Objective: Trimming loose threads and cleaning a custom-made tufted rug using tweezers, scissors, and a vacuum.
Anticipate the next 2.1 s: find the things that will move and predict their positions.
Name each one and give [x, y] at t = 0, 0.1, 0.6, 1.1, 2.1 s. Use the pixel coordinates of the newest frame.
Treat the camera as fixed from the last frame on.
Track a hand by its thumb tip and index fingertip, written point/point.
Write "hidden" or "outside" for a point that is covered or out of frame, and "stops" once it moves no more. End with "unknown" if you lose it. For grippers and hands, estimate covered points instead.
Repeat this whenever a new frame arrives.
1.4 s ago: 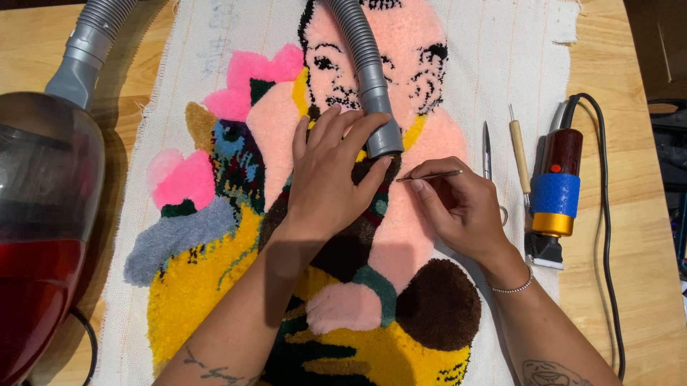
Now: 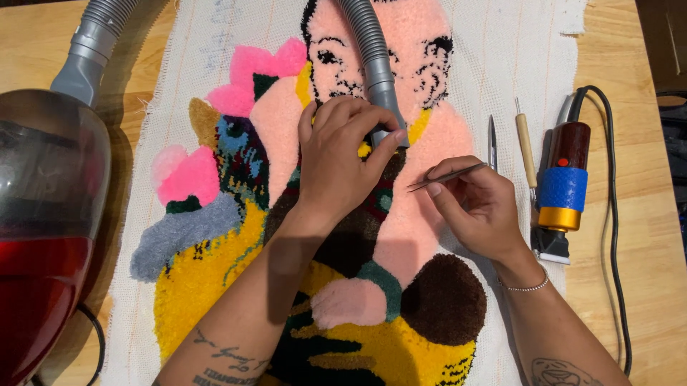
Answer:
metal tweezers: [447, 177] [447, 176] [423, 188] [439, 181] [431, 188]
left hand: [403, 138]/[393, 125] [401, 129]/[386, 121] [392, 147]/[386, 118] [384, 197]/[387, 129] [379, 196]/[387, 132]
right hand: [431, 190]/[430, 176] [432, 188]/[431, 176] [411, 199]/[408, 190] [425, 192]/[426, 182] [416, 203]/[413, 195]

